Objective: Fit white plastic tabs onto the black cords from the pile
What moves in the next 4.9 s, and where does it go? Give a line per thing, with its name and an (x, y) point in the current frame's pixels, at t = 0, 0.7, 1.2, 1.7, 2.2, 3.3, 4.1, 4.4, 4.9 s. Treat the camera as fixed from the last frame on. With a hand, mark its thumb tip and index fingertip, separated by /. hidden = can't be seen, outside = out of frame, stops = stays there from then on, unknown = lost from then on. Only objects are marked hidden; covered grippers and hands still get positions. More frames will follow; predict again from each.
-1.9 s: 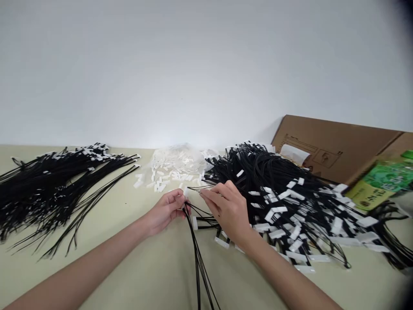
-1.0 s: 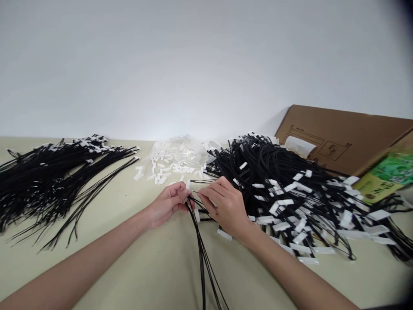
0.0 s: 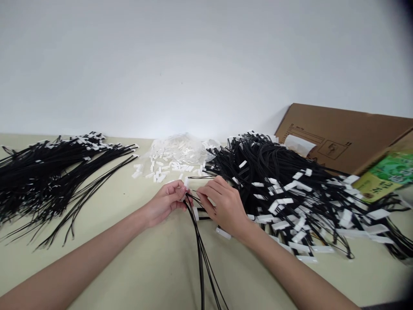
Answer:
black cord bundle with white plastic tab: (194, 218) (195, 218) (195, 215) (194, 214) (194, 215) (196, 220) (197, 225) (198, 225) (196, 217)
left hand: (189, 188)/(186, 194) (187, 183)/(185, 189) (185, 181)/(183, 187) (184, 181)/(183, 187) (182, 181)/(181, 185) (193, 190)/(191, 198) (196, 195)/(192, 201) (197, 196)/(193, 202) (186, 183)/(183, 189)
right hand: (201, 193)/(199, 197) (228, 170)/(222, 168) (257, 155)/(252, 151) (253, 157)/(248, 154) (211, 185)/(207, 184) (204, 188)/(203, 191) (203, 192)/(194, 187) (204, 190)/(195, 187) (200, 199)/(189, 198)

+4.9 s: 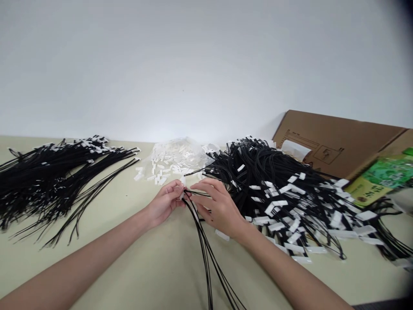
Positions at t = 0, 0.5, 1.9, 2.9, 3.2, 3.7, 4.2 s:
left hand: (187, 185)/(184, 191) (187, 187)/(182, 190) (190, 189)/(188, 195) (191, 189)/(188, 196) (192, 190)/(189, 197) stops
right hand: (200, 201)/(190, 200) (193, 199)/(185, 197) (210, 186)/(208, 189) (208, 188)/(210, 196) (207, 188)/(207, 194) (205, 186)/(205, 187) (200, 190)/(195, 191)

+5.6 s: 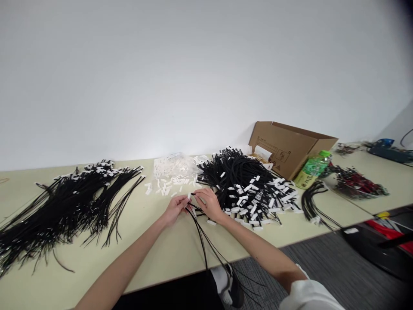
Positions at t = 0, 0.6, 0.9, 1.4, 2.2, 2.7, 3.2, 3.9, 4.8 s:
black cord bundle with white plastic tab: (196, 221) (191, 213) stops

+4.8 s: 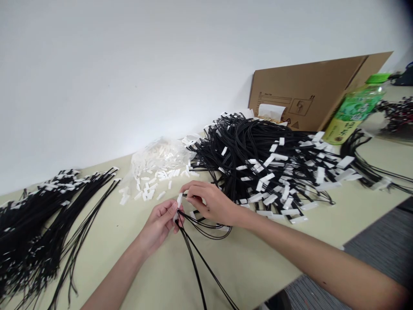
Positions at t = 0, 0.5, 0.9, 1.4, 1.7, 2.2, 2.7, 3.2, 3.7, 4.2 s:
black cord bundle with white plastic tab: (183, 230) (183, 230) (184, 230) (182, 224) (181, 222) stops
left hand: (181, 203)/(182, 213) (182, 205)/(184, 213) (183, 205)/(185, 213) (176, 200)/(179, 201) (177, 200)/(179, 203) (176, 198)/(179, 204) (176, 199)/(179, 204) (175, 199)/(180, 204) (176, 200)/(179, 205) (179, 204)/(184, 208)
right hand: (192, 199)/(190, 206) (189, 201)/(188, 208) (189, 200)/(187, 209) (187, 214)/(176, 216) (185, 207)/(175, 214) (230, 145)/(224, 135) (193, 192)/(194, 200) (194, 192)/(196, 201) (193, 192)/(195, 203) (193, 195)/(193, 199)

